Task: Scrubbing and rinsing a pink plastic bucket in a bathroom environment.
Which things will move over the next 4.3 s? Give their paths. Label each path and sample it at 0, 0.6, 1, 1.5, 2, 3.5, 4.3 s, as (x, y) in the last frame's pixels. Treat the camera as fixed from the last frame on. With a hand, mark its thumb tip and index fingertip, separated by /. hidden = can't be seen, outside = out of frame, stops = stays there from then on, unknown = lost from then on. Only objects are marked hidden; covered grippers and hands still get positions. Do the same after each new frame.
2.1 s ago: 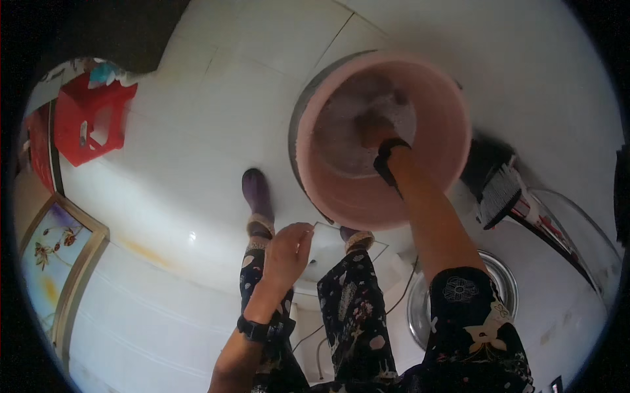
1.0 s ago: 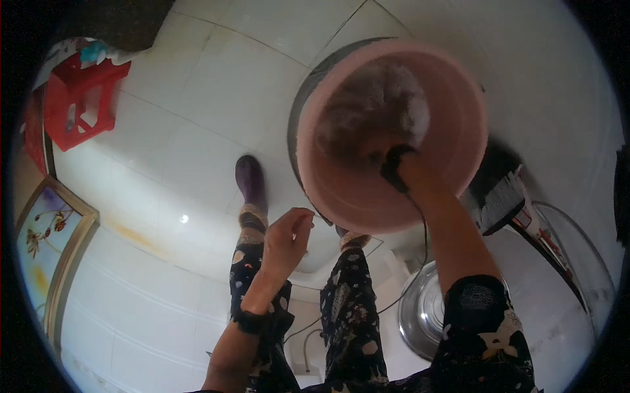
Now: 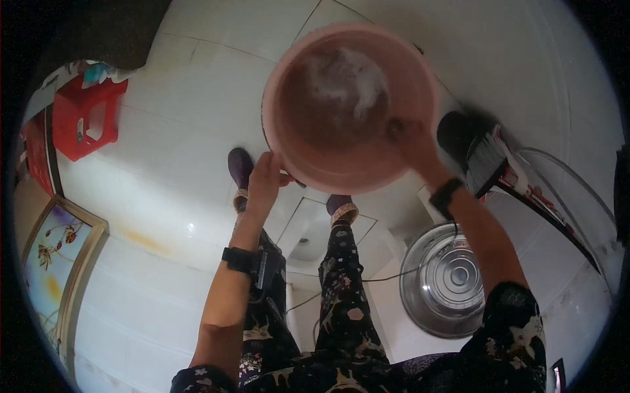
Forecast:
pink plastic bucket with gray handle: (349, 109) (357, 108) (359, 109) (360, 105) (359, 108) (337, 113) (347, 109)
steel wool scrubber: (395, 130) (289, 95) (302, 74) (430, 48) (431, 137) (348, 159) (282, 114)
left hand: (280, 156)/(283, 158) (285, 166)/(293, 158) (284, 161)/(288, 155) (295, 138)/(281, 133) (289, 138)/(277, 138) (275, 152)/(261, 138) (280, 143)/(271, 142)
right hand: (394, 141)/(393, 128) (282, 108)/(302, 79) (281, 116)/(274, 84) (430, 67)/(441, 45) (425, 138)/(439, 128) (350, 168)/(346, 151) (291, 108)/(296, 89)

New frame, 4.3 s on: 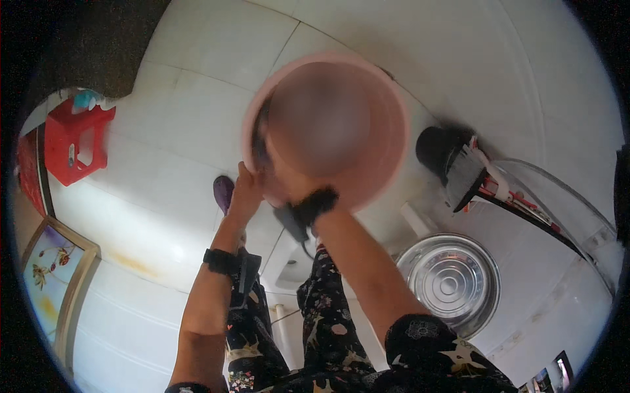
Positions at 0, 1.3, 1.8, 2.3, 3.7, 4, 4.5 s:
pink plastic bucket with gray handle: (325, 133) (326, 133) (321, 137) (339, 147) (355, 199) (352, 192) (340, 192)
steel wool scrubber: (261, 142) hidden (351, 176) (382, 175) (285, 270) (271, 277) (282, 271)
left hand: (260, 170)/(253, 169) (263, 123)/(254, 115) (262, 122)/(250, 113) (277, 139)/(270, 129) (344, 207)/(351, 201) (346, 199)/(347, 187) (320, 206)/(319, 195)
right hand: (269, 136)/(274, 117) (316, 140)/(317, 132) (357, 186)/(355, 172) (373, 197)/(382, 179) (275, 278)/(286, 269) (262, 283)/(272, 276) (275, 276)/(284, 268)

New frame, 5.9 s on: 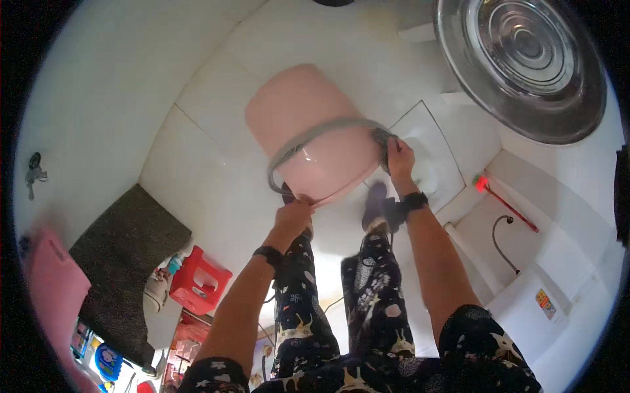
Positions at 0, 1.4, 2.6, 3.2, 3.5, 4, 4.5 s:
pink plastic bucket with gray handle: (315, 135) (292, 169) (299, 155) (279, 160) (275, 160) (276, 157) (291, 158)
steel wool scrubber: (382, 144) (301, 174) (278, 172) (314, 147) (229, 144) (266, 119) (299, 192)
left hand: (310, 215)/(306, 205) (287, 230)/(285, 227) (313, 225)/(310, 220) (298, 218)/(298, 213) (300, 218)/(301, 216) (298, 218)/(298, 217) (288, 216)/(286, 212)
right hand: (389, 138)/(389, 139) (308, 178)/(313, 173) (293, 173)/(293, 166) (319, 153)/(316, 144) (238, 155)/(237, 142) (273, 130)/(269, 120) (310, 198)/(308, 191)

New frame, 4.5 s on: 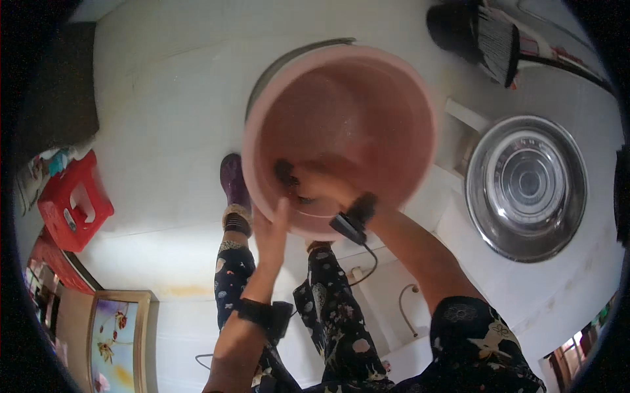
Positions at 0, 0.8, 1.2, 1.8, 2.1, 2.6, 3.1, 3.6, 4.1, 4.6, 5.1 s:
pink plastic bucket with gray handle: (340, 140) (302, 132) (239, 173) (214, 217) (213, 230) (197, 240) (199, 231) (192, 228) (214, 233) (200, 238) (195, 244)
steel wool scrubber: (285, 174) (422, 197) (339, 176) (203, 158) (171, 205) (154, 265) (143, 242) (169, 200) (185, 150) (201, 165) (174, 256)
left hand: (286, 203)/(274, 193) (375, 158)/(366, 130) (202, 231)/(189, 202) (164, 232)/(176, 230) (185, 255)/(188, 252) (165, 280)/(179, 273) (167, 270)/(183, 258) (181, 267)/(187, 253) (174, 254)/(182, 241) (205, 282)/(191, 265) (214, 282)/(199, 266)
right hand: (299, 190)/(296, 179) (422, 204)/(421, 193) (342, 193)/(348, 165) (221, 172)/(217, 158) (191, 224)/(179, 202) (173, 274)/(160, 261) (161, 253)/(151, 241) (193, 204)/(170, 193) (196, 159)/(190, 138) (204, 180)/(199, 160) (167, 256)/(154, 244)

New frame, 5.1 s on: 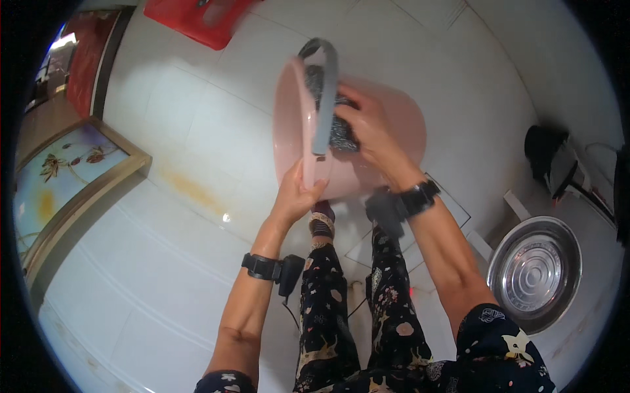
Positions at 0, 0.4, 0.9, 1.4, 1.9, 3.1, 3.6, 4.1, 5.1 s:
pink plastic bucket with gray handle: (349, 133) (327, 84) (325, 88) (330, 82) (318, 83) (336, 91) (333, 102) (360, 132) (341, 150)
steel wool scrubber: (337, 118) (288, 135) (268, 90) (257, 123) (317, 154) (278, 80) (278, 98) (297, 95) (410, 110)
left hand: (324, 182)/(316, 156) (285, 99)/(261, 97) (232, 104)/(260, 102) (226, 94)/(265, 92) (221, 95)/(268, 90) (285, 141)/(274, 121) (288, 164)/(283, 144) (313, 211)/(312, 201) (280, 120)/(279, 122)
right hand: (335, 109)/(325, 90) (297, 138)/(287, 125) (291, 102)/(280, 80) (285, 146)/(259, 126) (336, 158)/(308, 144) (296, 100)/(288, 74) (291, 121)/(284, 93) (317, 109)/(311, 90) (410, 123)/(413, 111)

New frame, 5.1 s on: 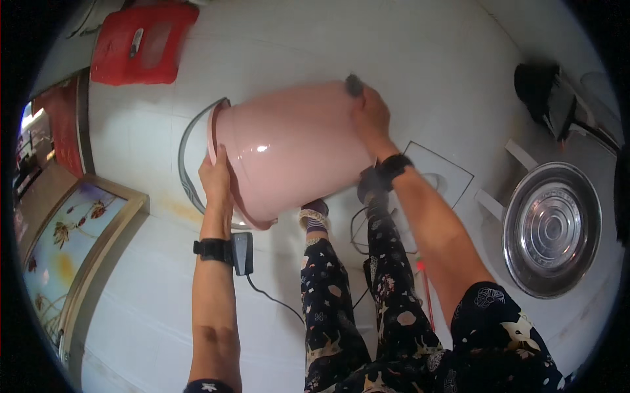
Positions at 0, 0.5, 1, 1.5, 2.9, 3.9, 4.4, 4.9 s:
pink plastic bucket with gray handle: (293, 149) (296, 160) (302, 176) (283, 132) (285, 136) (233, 145) (250, 154) (269, 170)
steel wool scrubber: (353, 85) (326, 82) (305, 115) (339, 79) (371, 88) (180, 171) (192, 180) (280, 103)
left hand: (223, 142)/(226, 142) (229, 176)/(235, 176) (255, 195)/(257, 198) (282, 196)/(255, 164) (251, 195)/(247, 190) (172, 184)/(187, 171) (223, 210)/(231, 203) (236, 202)/(234, 194)
right hand: (357, 99)/(357, 85) (330, 93)/(333, 88) (304, 122)/(310, 122) (343, 91)/(347, 72) (363, 83)/(363, 83) (196, 174)/(184, 163) (210, 186)/(193, 173) (289, 110)/(288, 94)

